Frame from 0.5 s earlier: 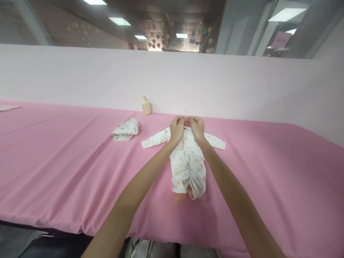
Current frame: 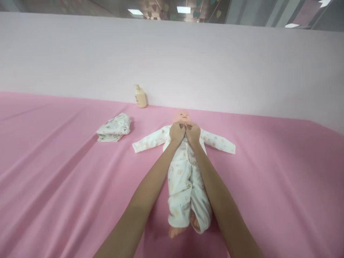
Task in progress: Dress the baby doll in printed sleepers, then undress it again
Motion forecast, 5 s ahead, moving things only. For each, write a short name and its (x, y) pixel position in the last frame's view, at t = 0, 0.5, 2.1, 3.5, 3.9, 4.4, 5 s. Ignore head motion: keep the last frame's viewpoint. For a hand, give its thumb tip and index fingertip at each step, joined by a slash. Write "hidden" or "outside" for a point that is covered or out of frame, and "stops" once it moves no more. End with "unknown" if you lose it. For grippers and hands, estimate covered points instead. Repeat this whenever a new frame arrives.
white printed baby shirt: (185, 142) (185, 142) (184, 144) (186, 142) (186, 141) (203, 142) (206, 143)
left hand: (184, 125)/(185, 125) (184, 123)/(186, 124) (186, 133)/(186, 135) (188, 140)/(190, 133) (191, 138)/(188, 133) (152, 126)/(152, 122) (190, 166)/(188, 141)
right hand: (187, 125)/(185, 125) (187, 125)/(185, 126) (191, 133)/(190, 132) (190, 143)/(191, 147) (190, 141)/(194, 143) (228, 139)/(226, 137) (190, 154)/(192, 140)

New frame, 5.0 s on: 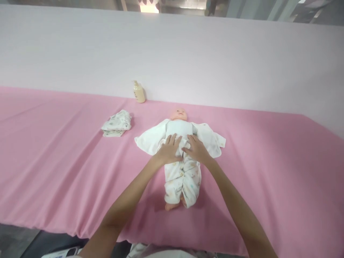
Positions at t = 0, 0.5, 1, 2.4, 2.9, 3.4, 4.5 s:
white printed baby pants: (182, 171) (182, 183) (182, 183) (181, 219) outside hidden hidden
left hand: (183, 159)/(181, 138) (180, 162)/(175, 158) (179, 165)/(175, 165) (173, 207)/(172, 216) (170, 237)/(170, 240) unknown
right hand: (183, 149)/(186, 136) (191, 157)/(189, 155) (189, 165)/(188, 163) (191, 210)/(183, 205) (191, 250)/(181, 242) unknown

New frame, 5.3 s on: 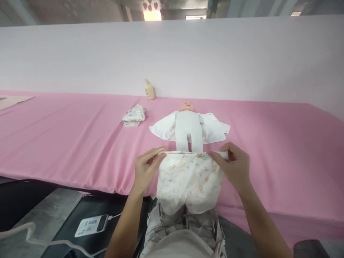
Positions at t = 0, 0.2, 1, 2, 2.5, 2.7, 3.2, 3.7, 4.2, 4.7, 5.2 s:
white printed baby shirt: (205, 127) (205, 127) (205, 127) (205, 127) (205, 127) (205, 127) (205, 127) (205, 127) (203, 127) (180, 129) (183, 131)
white printed baby pants: (190, 181) (192, 189) (201, 210) (189, 211) (158, 172) (133, 136) (135, 136) (122, 136) stops
left hand: (163, 154)/(163, 149) (153, 165)/(155, 164) (189, 200)/(188, 177) (185, 221)/(189, 210) (152, 173)/(153, 165) (128, 139)/(127, 136) (140, 136)/(138, 130) (144, 130)/(140, 124) (170, 119)/(168, 114) (163, 119)/(164, 116) (184, 113)/(184, 112)
right hand: (209, 152)/(223, 158) (218, 167)/(226, 164) (216, 178)/(220, 174) (197, 186)/(192, 181) (172, 253)/(172, 244) (184, 242)/(184, 249) (196, 211)/(192, 216) (203, 169)/(199, 171) (172, 119)/(173, 116) (184, 112)/(184, 106) (185, 114)/(185, 108)

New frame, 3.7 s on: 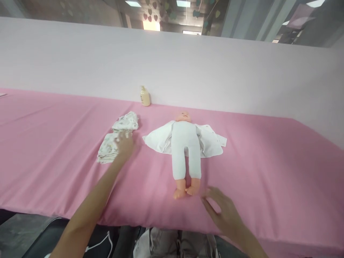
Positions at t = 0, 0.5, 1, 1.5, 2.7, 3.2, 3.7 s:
baby doll: (185, 143) (184, 143) (187, 142) (190, 144) (161, 127) (157, 120) (153, 120)
white printed baby shirt: (203, 139) (201, 139) (177, 140) (179, 142) (194, 142) stops
left hand: (136, 140)/(132, 133) (167, 129)/(164, 124) (158, 129)/(160, 125) (182, 124)/(181, 123) (154, 114)/(141, 107) (149, 118)/(143, 111) (145, 124)/(144, 119)
right hand: (205, 194)/(200, 196) (168, 130)/(169, 126) (182, 123)/(182, 116) (182, 125)/(182, 119) (184, 130)/(180, 131) unknown

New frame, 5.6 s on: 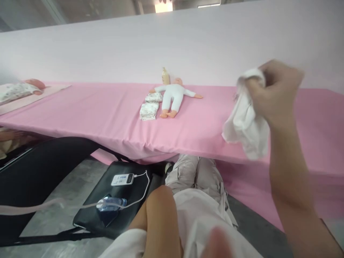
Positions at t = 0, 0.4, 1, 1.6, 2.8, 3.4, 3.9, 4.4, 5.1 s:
white printed baby shirt: (246, 118) (219, 194) (215, 211) (189, 172) (194, 179) (199, 173) (206, 254) (213, 187) (204, 175)
right hand: (250, 83)/(250, 90) (222, 190)/(217, 187) (220, 192)/(217, 191) (211, 151)/(216, 151) unknown

